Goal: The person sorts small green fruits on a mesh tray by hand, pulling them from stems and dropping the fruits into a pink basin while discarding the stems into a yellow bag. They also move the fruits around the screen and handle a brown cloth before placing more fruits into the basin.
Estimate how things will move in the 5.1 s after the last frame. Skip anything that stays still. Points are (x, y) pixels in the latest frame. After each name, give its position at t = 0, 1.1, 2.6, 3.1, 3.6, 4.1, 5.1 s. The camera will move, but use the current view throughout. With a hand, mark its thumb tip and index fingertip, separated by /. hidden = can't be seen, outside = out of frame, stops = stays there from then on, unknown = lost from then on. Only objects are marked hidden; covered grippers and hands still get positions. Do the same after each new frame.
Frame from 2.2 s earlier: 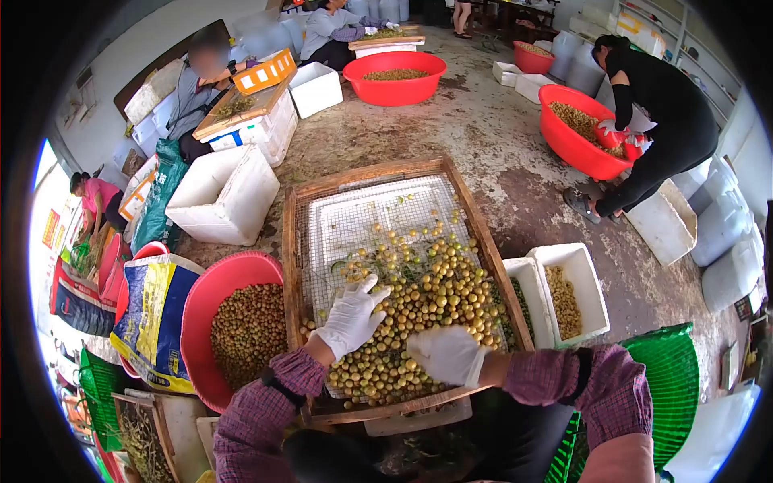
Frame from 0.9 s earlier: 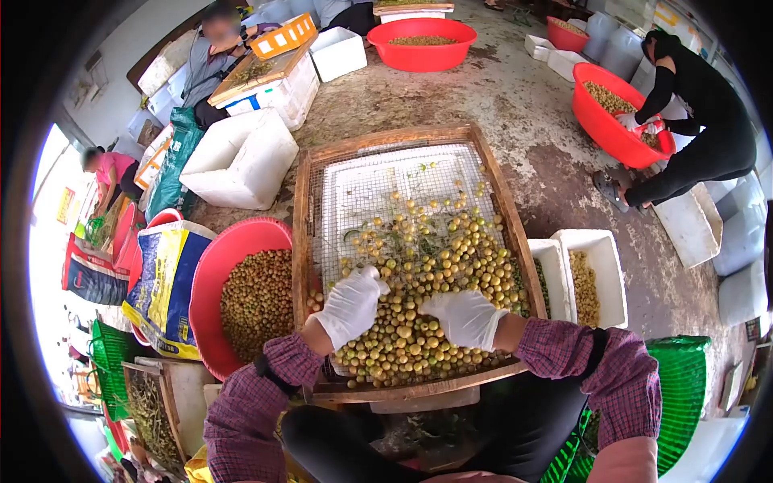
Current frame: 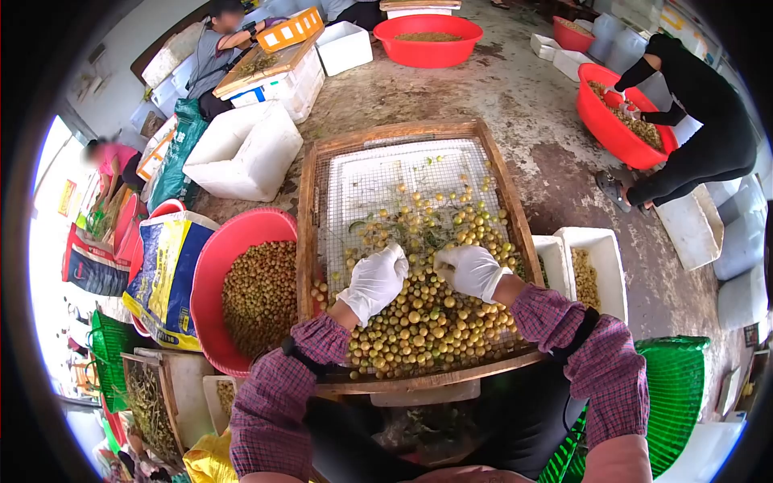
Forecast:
left hand: (406, 260)/(398, 263) (423, 349)/(425, 341) (393, 305)/(391, 307) (400, 317)/(407, 303) (387, 343)/(397, 336) (377, 295)/(373, 296) (360, 330)/(358, 329)
right hand: (443, 271)/(441, 268) (442, 278)/(451, 282) (480, 317)/(471, 308) (477, 323)/(479, 319) (470, 306)/(471, 305) (411, 345)/(413, 345) (420, 299)/(422, 299)

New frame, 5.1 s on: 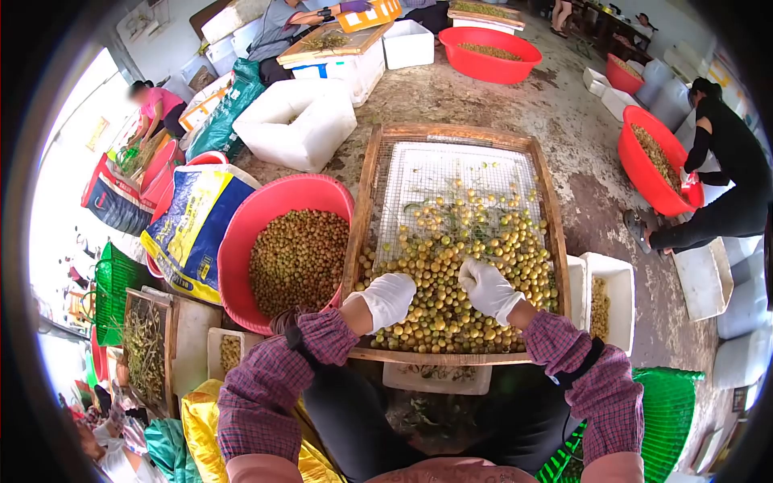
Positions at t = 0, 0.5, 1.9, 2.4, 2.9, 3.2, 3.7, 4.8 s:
left hand: (402, 300)/(399, 299) (402, 291)/(408, 292) (387, 290)/(390, 285) (396, 290)/(403, 282) (430, 325)/(427, 327) (413, 321)/(407, 313) (444, 300)/(441, 303) (463, 309)/(453, 316)
right hand: (466, 280)/(468, 281) (459, 289)/(456, 287) (432, 340)/(438, 339) (425, 337)/(432, 336) (449, 291)/(439, 296) (457, 290)/(454, 300) (446, 311)/(450, 303) (483, 301)/(489, 297)

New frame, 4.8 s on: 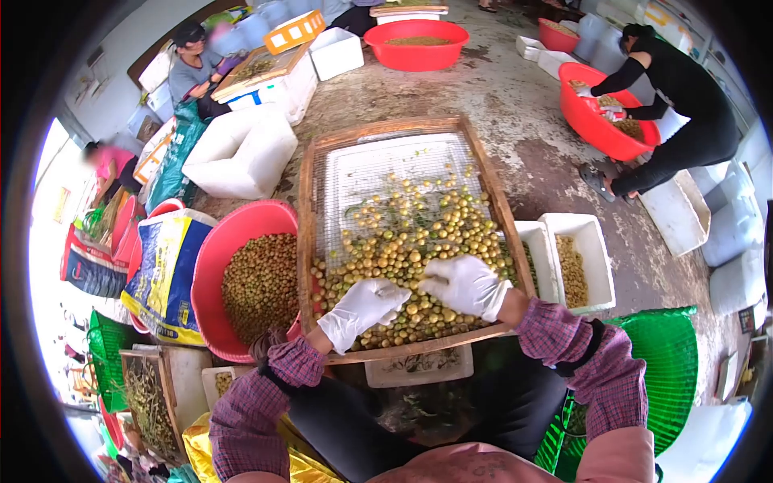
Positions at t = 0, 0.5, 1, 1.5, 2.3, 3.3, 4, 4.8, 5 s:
left hand: (408, 296)/(403, 305) (409, 323)/(402, 320) (405, 366)/(406, 369) (383, 330)/(393, 322) (372, 330)/(376, 330) (383, 332)/(380, 332) (382, 293)/(389, 290) (407, 279)/(404, 272) (400, 253)/(402, 253)
right hand: (422, 285)/(430, 279) (606, 227)/(615, 219) (425, 310)/(418, 300) (417, 311)/(410, 305) (400, 271)/(403, 274) (419, 268)/(423, 266) (410, 302)/(417, 294) (426, 260)/(412, 265) (424, 243)/(412, 251)

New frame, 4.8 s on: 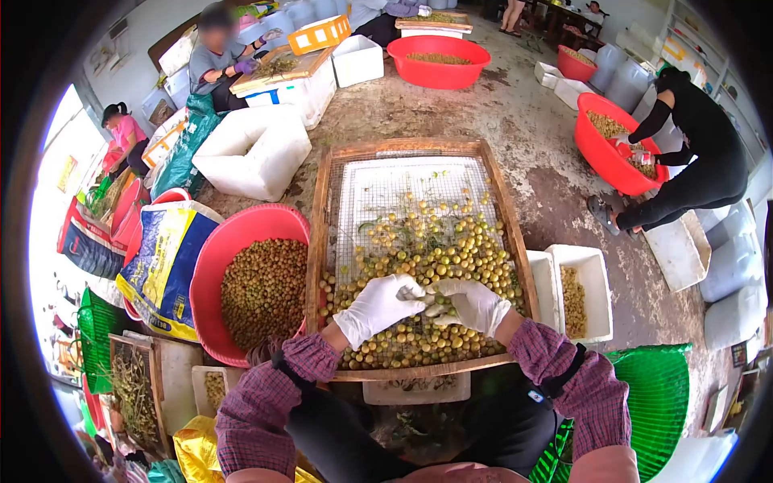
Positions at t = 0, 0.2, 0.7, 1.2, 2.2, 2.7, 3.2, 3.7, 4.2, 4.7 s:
handful of small green fruits: (448, 304) (448, 293) (497, 294) hidden hidden hidden hidden (414, 304) hidden hidden
left hand: (422, 304)/(419, 296) (418, 278)/(418, 277) (412, 340)/(428, 330) (419, 314)/(420, 309) (413, 337)/(418, 336) (395, 338)/(403, 332) (393, 335)/(394, 334) (403, 280)/(399, 278) (371, 319)/(373, 316) (374, 345)/(371, 338)
right hand: (442, 287)/(427, 290) (442, 270)/(429, 277) (476, 268)/(473, 277) (451, 309)/(448, 303) (437, 324)/(444, 332) (438, 355)/(422, 346) (438, 356)/(425, 353) (411, 278)/(399, 292) (413, 290)/(409, 294) (408, 329)/(408, 328)

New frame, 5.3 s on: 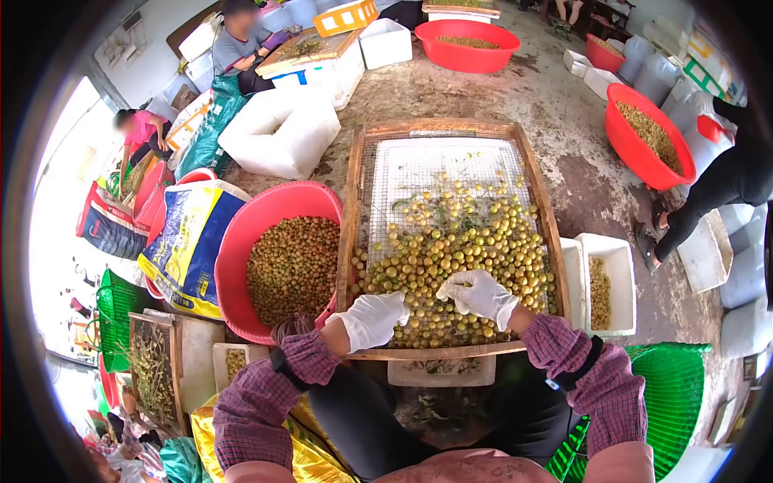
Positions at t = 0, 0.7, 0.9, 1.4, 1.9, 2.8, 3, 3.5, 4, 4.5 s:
handful of small green fruits: hidden (488, 292) (538, 251) (520, 257) (595, 229) hidden hidden hidden hidden hidden
left hand: (392, 327)/(399, 322) (433, 266)/(428, 262) (435, 258)/(433, 251) (517, 236)/(505, 235) (473, 245)/(478, 238) (473, 257)/(470, 249) (466, 253)/(462, 250) (486, 279)/(484, 282) (393, 236)/(395, 233) (436, 276)/(436, 255)
right hand: (443, 288)/(442, 296) (485, 258)/(470, 280) (535, 217)/(523, 232) (526, 229)/(511, 236) (605, 203)/(591, 207) (556, 211)/(555, 207) (500, 243)/(495, 238) (497, 244)/(496, 234) (470, 258)/(460, 252) (475, 235)/(482, 233)

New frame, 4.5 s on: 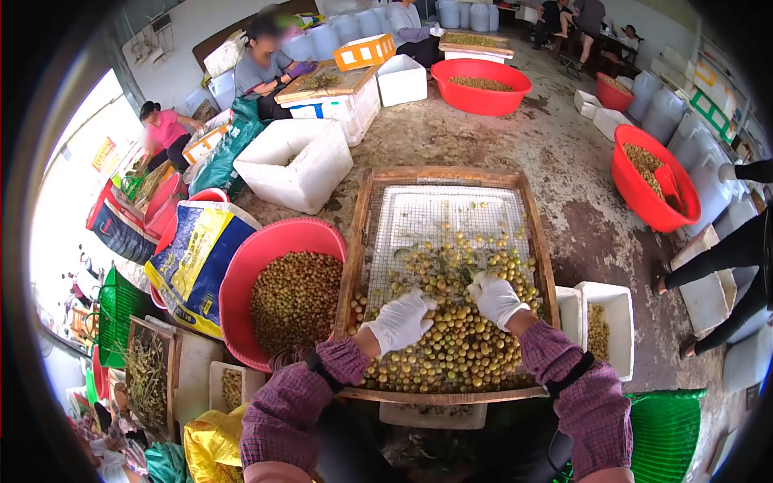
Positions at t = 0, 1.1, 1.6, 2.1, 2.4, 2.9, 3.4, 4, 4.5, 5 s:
left hand: (430, 325)/(432, 305) (388, 322)/(386, 319) (394, 333)/(388, 333) (398, 337)/(388, 328) (399, 331)/(391, 326) (379, 305)/(383, 301) (390, 311)/(392, 303) (388, 324)/(387, 320) (428, 317)/(423, 303) (397, 338)/(400, 331)
right hand: (471, 287)/(479, 285) (482, 303)/(481, 295) (407, 346)/(408, 329) (396, 334)/(397, 328) (393, 324)/(391, 316) (409, 347)/(410, 337) (415, 337)/(412, 328) (415, 325)/(416, 322) (436, 298)/(421, 305) (424, 288)/(422, 288)

